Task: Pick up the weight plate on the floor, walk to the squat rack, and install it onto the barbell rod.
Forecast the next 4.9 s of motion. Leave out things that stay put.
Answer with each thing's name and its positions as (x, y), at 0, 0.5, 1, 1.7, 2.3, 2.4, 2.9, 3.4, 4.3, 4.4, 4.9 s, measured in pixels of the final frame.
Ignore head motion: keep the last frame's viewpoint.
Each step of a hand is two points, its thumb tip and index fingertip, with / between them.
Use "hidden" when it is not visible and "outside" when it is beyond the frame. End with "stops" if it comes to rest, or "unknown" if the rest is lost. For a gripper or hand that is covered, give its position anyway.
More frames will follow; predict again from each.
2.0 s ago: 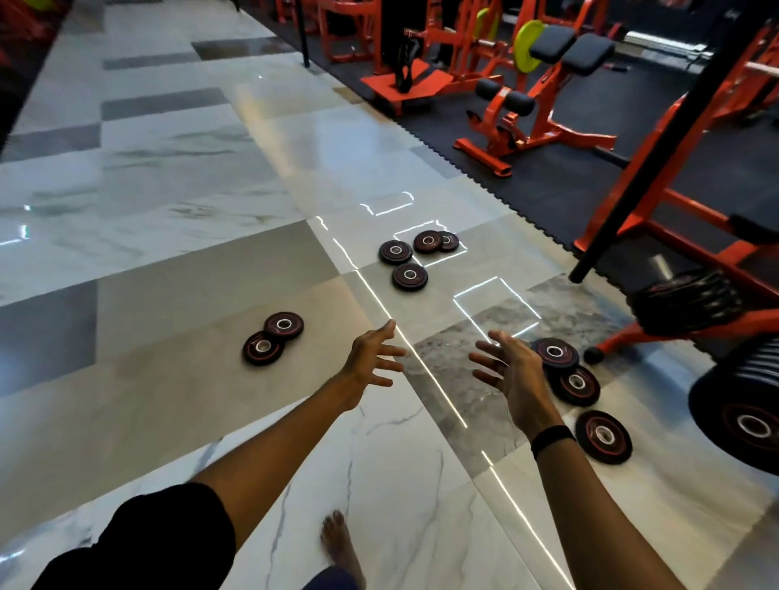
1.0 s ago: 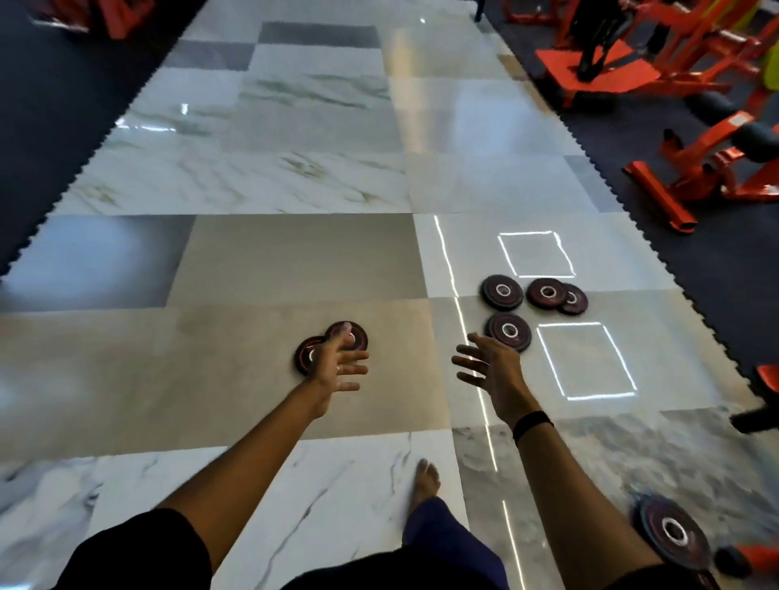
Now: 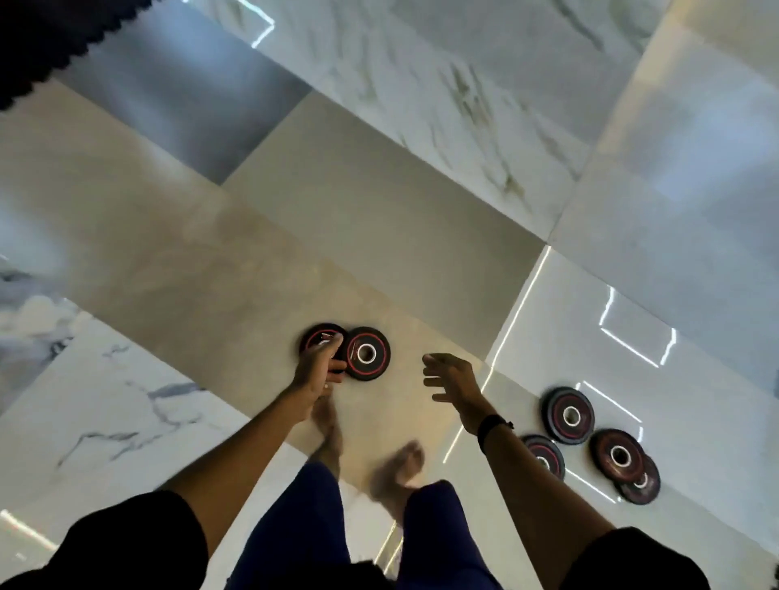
black weight plate with red ring: (365, 353) (365, 353) (365, 351) (372, 356) (424, 280) (411, 232) hidden hidden hidden hidden hidden
left hand: (342, 337)/(347, 349) (358, 357)/(356, 366) (357, 354)/(344, 364) (359, 349)/(352, 354) (403, 269)/(376, 278) (394, 233)/(358, 245) unknown
right hand: (420, 359)/(420, 361) (380, 352)/(387, 348) (370, 336)/(377, 333) (381, 348)/(388, 355) (438, 265)/(458, 269) (431, 224)/(447, 228) unknown

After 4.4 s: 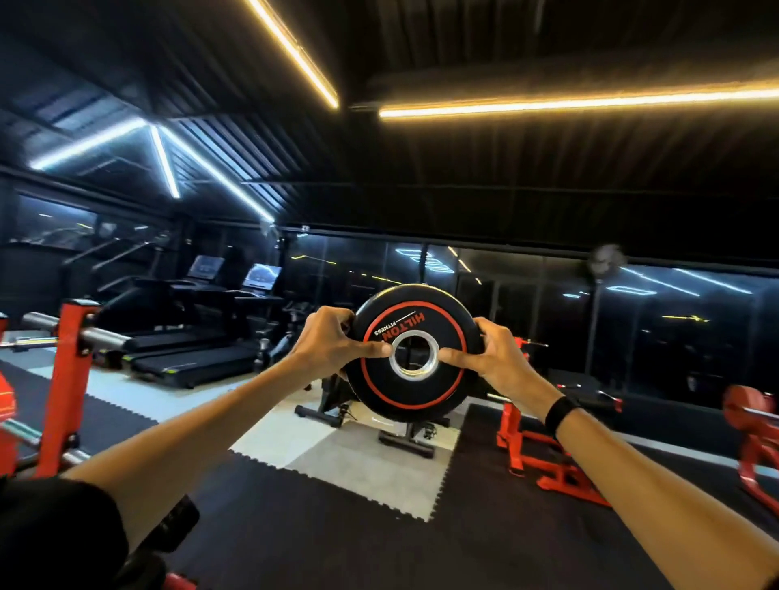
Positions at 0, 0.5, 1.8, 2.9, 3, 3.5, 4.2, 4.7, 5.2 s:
black weight plate with red ring: (413, 354) (379, 350) (219, 348) (126, 351) (121, 351) (90, 340) (84, 339) (94, 332) (95, 333)
left hand: (391, 353)/(369, 336) (365, 348)/(343, 334) (221, 344)/(204, 338) (125, 345)/(106, 342) (121, 346)/(101, 344) (94, 331)/(71, 331) (83, 338)/(59, 341) (97, 314)/(70, 324) (94, 332)/(71, 348)
right hand: (440, 356)/(450, 331) (402, 350)/(405, 329) (240, 342)/(238, 333) (149, 342)/(147, 334) (145, 342)/(144, 334) (110, 334)/(117, 320) (109, 332)/(115, 322) (121, 314)/(117, 316) (125, 329)/(120, 339)

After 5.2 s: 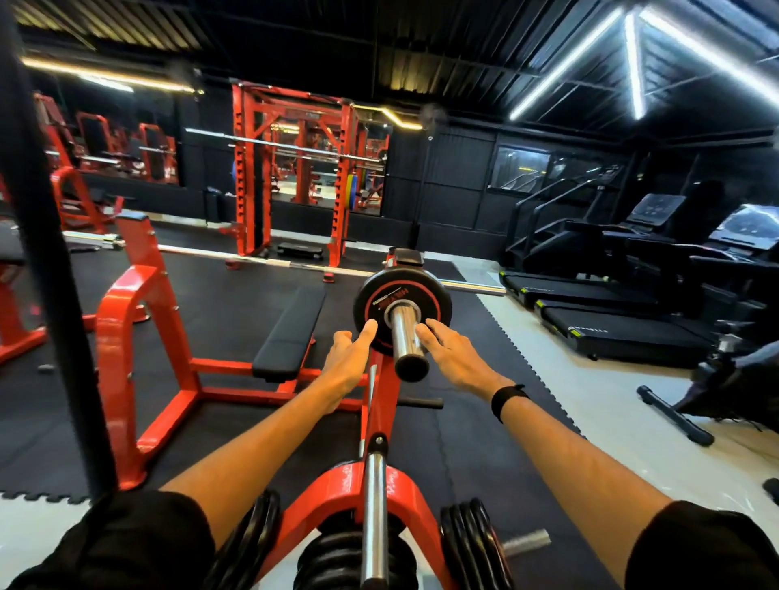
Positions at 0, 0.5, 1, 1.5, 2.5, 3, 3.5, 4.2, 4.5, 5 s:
left hand: (370, 321)/(353, 335) (275, 446)/(272, 470) outside unknown
right hand: (417, 326)/(416, 340) (382, 418)/(411, 389) outside unknown

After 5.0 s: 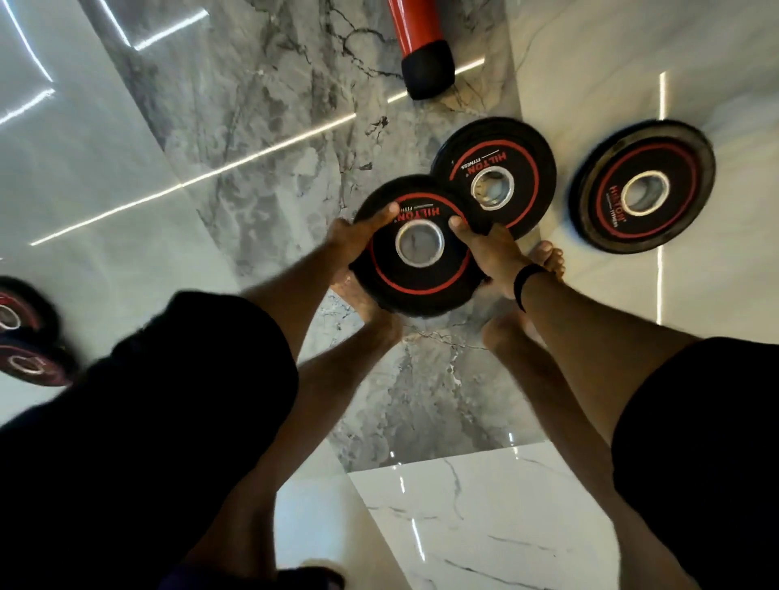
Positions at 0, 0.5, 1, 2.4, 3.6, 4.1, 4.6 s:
black weight plate with red ring: (419, 244) (593, 463) hidden hidden hidden hidden hidden
left hand: (400, 205)/(354, 224) (619, 556)/(429, 406) unknown
right hand: (449, 211)/(465, 222) (757, 553)/(679, 388) unknown

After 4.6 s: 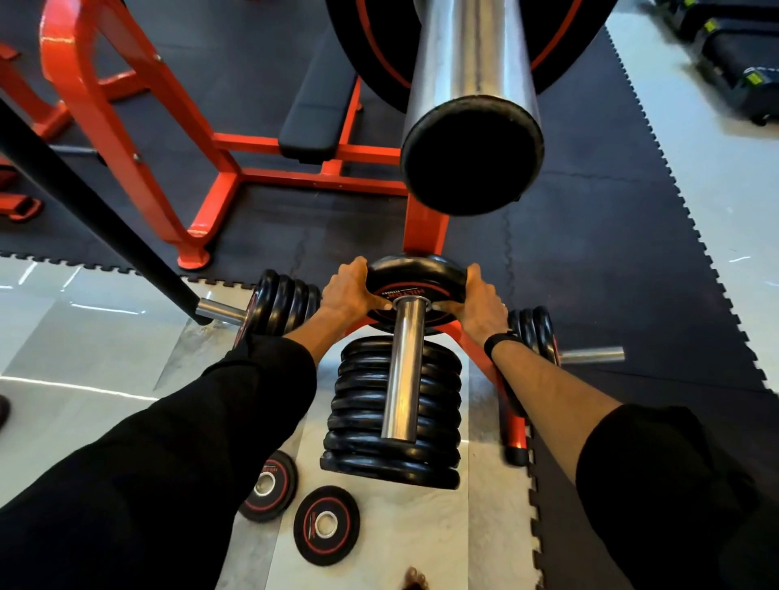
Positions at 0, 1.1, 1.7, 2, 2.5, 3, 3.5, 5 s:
black weight plate with red ring: (414, 292) (415, 275) stops
black weight plate with red ring: (326, 524) (326, 524) (326, 524) (326, 524) (326, 522) (330, 522) outside (403, 436)
left hand: (391, 310)/(367, 283) (239, 588)/(229, 573) outside (245, 579)/(229, 578) (315, 531)/(294, 531) (323, 525)/(294, 519) outside/(278, 582) (376, 460)/(346, 407)
right hand: (434, 306)/(462, 287) (298, 537)/(333, 508) (209, 585)/(252, 539) (283, 547)/(306, 522) (330, 521)/(347, 492) (332, 522)/(344, 487) outside/(340, 549) (409, 454)/(457, 427)

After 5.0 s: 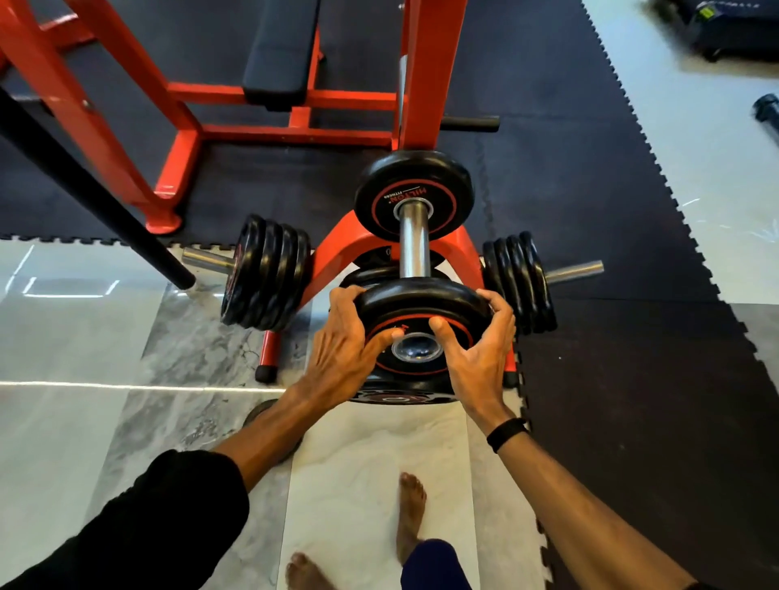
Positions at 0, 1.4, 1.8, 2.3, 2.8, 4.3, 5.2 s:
black weight plate with red ring: (417, 331) (414, 209) (410, 217) stops
black weight plate with red ring: (268, 426) (268, 426) (268, 426) (268, 426) (268, 426) (269, 428) (227, 372)
left hand: (403, 331)/(368, 290) (404, 239)/(343, 190) (334, 423)/(293, 418) (231, 477)/(223, 490) (197, 457)/(193, 462) (269, 433)/(241, 436) (225, 374)/(176, 350)
right hand: (435, 318)/(476, 292) (433, 222)/(492, 200) (399, 414)/(415, 417) (280, 433)/(303, 423) (220, 417)/(247, 408) (275, 427)/(290, 399) (241, 373)/(286, 332)

